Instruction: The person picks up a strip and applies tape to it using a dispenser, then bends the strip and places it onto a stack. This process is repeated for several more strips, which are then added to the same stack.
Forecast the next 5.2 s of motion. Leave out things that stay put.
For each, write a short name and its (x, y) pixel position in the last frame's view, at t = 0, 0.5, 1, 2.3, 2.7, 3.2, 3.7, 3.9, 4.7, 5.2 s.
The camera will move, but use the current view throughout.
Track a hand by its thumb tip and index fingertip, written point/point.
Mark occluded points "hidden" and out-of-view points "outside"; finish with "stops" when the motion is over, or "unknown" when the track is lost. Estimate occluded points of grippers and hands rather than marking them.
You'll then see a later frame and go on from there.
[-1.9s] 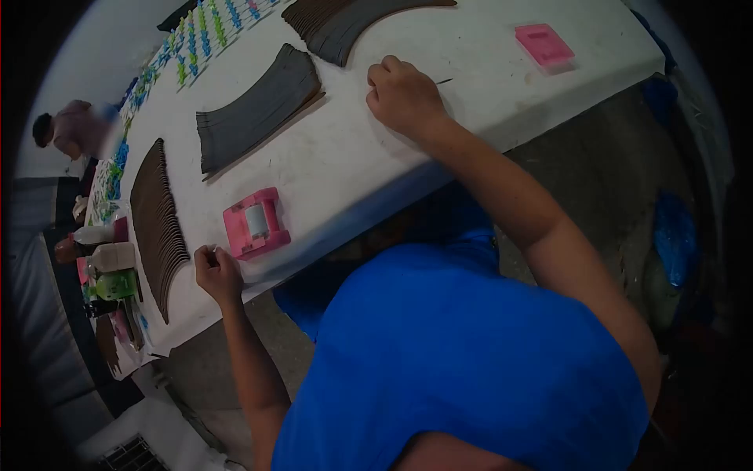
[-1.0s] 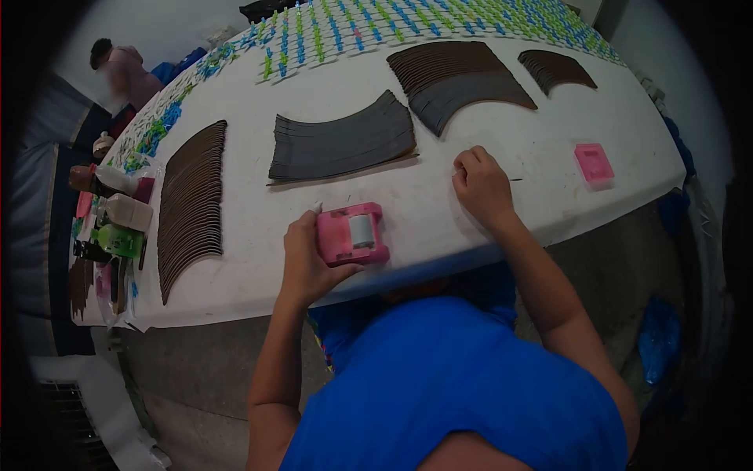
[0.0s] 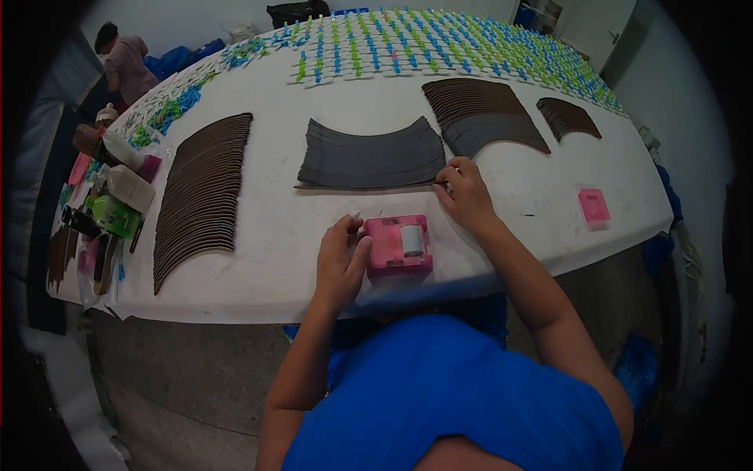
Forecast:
stack of dark gray strips: (371, 159) (371, 159) (371, 159) (371, 159) (384, 160) (384, 181) (375, 186) (367, 186) (379, 189) (371, 193)
left hand: (368, 239)/(356, 218) (364, 236)/(353, 217) (363, 235)/(352, 217) (360, 195)/(353, 180) (385, 148)/(377, 135) (384, 171)/(375, 155) (344, 167)/(329, 143) (313, 155)/(302, 140) (330, 160)/(318, 138) (322, 158)/(312, 138)
right hand: (439, 186)/(444, 180) (439, 188)/(442, 181) (439, 187)/(443, 182) (439, 187)/(444, 181) (439, 189)/(444, 180) (441, 202)/(449, 194) (440, 207)/(436, 170) (441, 208)/(430, 168) (424, 142)/(419, 125) (424, 133)/(419, 123)

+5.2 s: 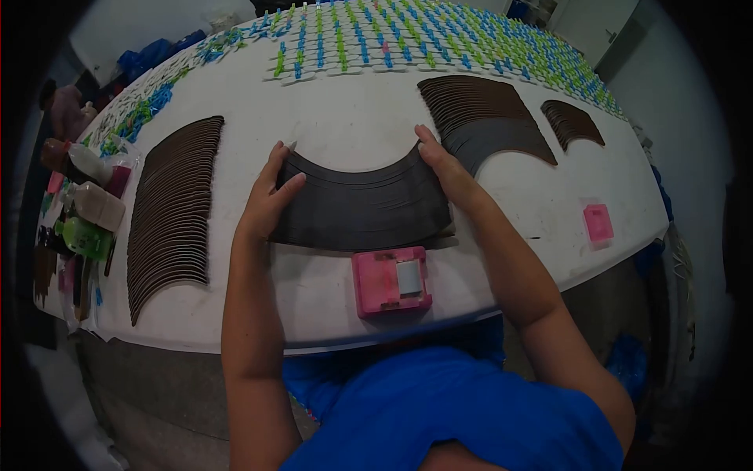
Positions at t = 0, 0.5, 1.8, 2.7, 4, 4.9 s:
left hand: (301, 176)/(290, 148) (304, 178)/(291, 150) (317, 188)/(304, 161) (312, 177)/(298, 168) (308, 259)/(278, 226) (309, 246)/(278, 215)
right hand: (424, 145)/(416, 129) (422, 145)/(413, 130) (407, 159)/(404, 148) (404, 169)/(404, 158) outside (435, 234)/(437, 209)

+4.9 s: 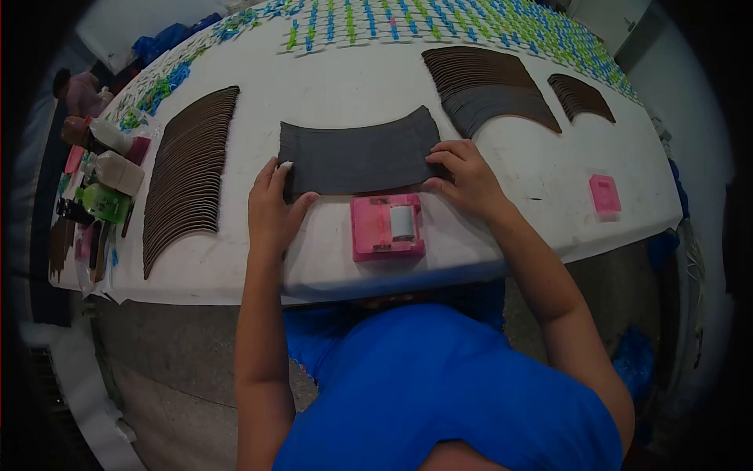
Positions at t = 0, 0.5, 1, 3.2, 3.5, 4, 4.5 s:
left hand: (311, 195)/(285, 166) (313, 198)/(284, 168) (310, 199)/(283, 169) (602, 355)/(599, 345) (607, 392)/(621, 383) (602, 393)/(608, 383) (466, 299)/(477, 278)
right hand: (432, 186)/(433, 162) (439, 182)/(446, 172) stops

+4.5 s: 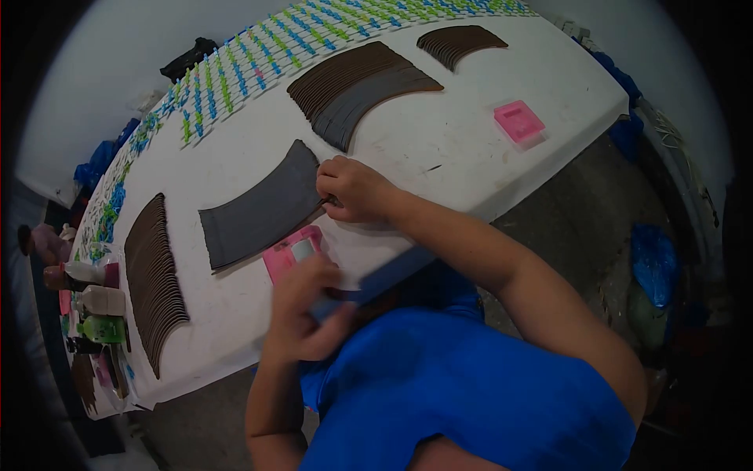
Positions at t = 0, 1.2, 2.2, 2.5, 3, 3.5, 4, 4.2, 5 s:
thin brown and gray strip: hidden (272, 246) (195, 270) (190, 239) (201, 224) (200, 246) (233, 278) (239, 281) (327, 238)
left hand: (346, 309)/(343, 287) (247, 286)/(239, 281) (249, 262)/(251, 251) (243, 265)/(252, 256) (249, 259)/(257, 257) (249, 266)/(258, 258) (272, 269)/(278, 261) (275, 268)/(280, 259) (283, 268)/(288, 258)
right hand: (330, 206)/(331, 196) (329, 204)/(330, 193) (301, 237)/(293, 234) (294, 248)/(291, 244) (293, 254)/(290, 249) (300, 248)/(292, 246) (327, 238)/(311, 244) (330, 236)/(313, 244) (443, 185)/(434, 185)

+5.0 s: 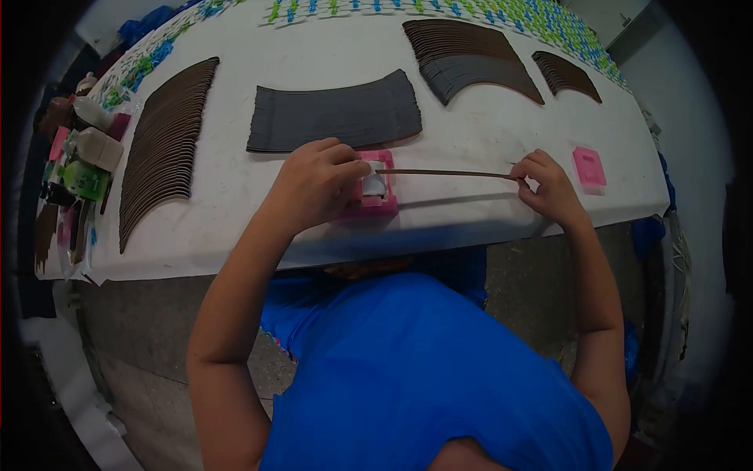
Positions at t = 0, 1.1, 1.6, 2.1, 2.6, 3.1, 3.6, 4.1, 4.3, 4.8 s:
thin brown and gray strip: (406, 172) (476, 143) (380, 105) (339, 45) (338, 78) (352, 55) outside (346, 10) (340, 7) (350, 28)
left hand: (346, 180)/(360, 172) (366, 177)/(370, 162) (274, 172)/(272, 153) (303, 165)/(300, 150) (213, 158)/(202, 148) (170, 159)/(159, 146) (310, 152)/(303, 134) (208, 141)/(198, 131) (326, 141)/(319, 129) (255, 135)/(249, 124)
right hand: (525, 182)/(519, 178) (592, 135)/(585, 129) (505, 181)/(501, 168) (412, 158)/(409, 146) (481, 116)/(484, 100) (532, 110)/(536, 92) (417, 126)/(398, 100) (501, 105)/(498, 76) (419, 138)/(406, 117) (471, 102)/(464, 73)

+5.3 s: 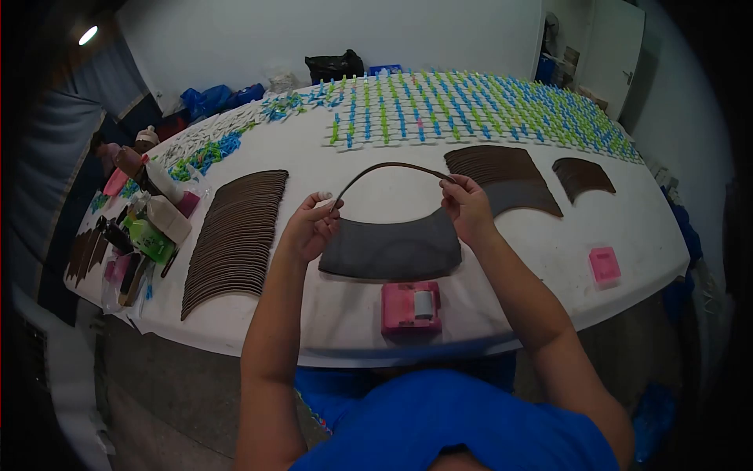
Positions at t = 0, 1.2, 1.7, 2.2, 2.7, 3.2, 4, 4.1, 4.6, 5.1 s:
thin brown and gray strip: (389, 164) (362, 156) stops
thin brown and gray strip: hidden hidden hidden hidden hidden (385, 281) (391, 279) (366, 281) (347, 246) (360, 238)
left hand: (330, 202)/(326, 195) (315, 174)/(310, 166) (314, 175)/(310, 165) (313, 174)/(309, 166) (314, 174)/(305, 162) (313, 174)/(307, 171) (385, 282)/(385, 273) (402, 284)/(403, 277) (392, 289)/(402, 286) (393, 292)/(399, 294)
right hand: (446, 183)/(449, 176) (410, 164)/(413, 162) (412, 161)/(414, 160) (413, 162)/(415, 159) (415, 166)/(422, 153) (450, 260)/(456, 257) (440, 270)/(446, 266) (434, 275)/(440, 271) (427, 296)/(427, 291) (417, 302)/(421, 294)

